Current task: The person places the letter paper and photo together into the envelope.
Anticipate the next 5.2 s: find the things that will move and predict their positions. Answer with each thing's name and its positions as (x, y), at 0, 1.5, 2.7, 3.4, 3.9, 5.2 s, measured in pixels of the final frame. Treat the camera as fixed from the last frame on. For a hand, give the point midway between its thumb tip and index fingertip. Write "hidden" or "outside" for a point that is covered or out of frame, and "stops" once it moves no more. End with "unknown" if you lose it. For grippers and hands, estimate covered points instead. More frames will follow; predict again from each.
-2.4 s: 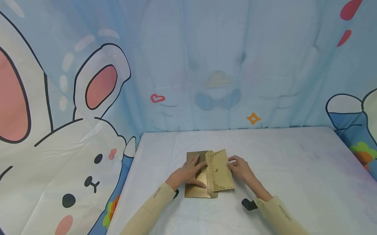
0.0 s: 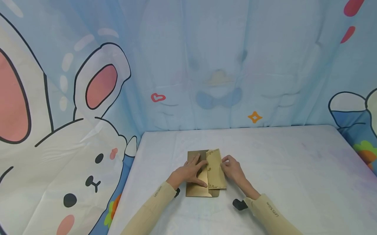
folded tan letter paper with decorative print: (216, 170) (210, 172) (209, 173) (209, 173) (208, 173) hidden
right hand: (232, 162) (224, 167) (220, 167) (218, 167) (218, 167) (240, 166)

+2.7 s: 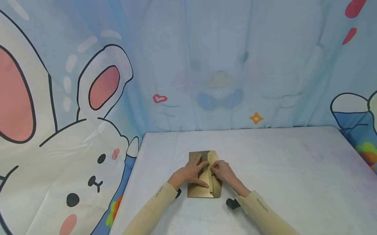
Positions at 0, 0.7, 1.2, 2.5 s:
right hand: (221, 168) (219, 168) (219, 168) (242, 167)

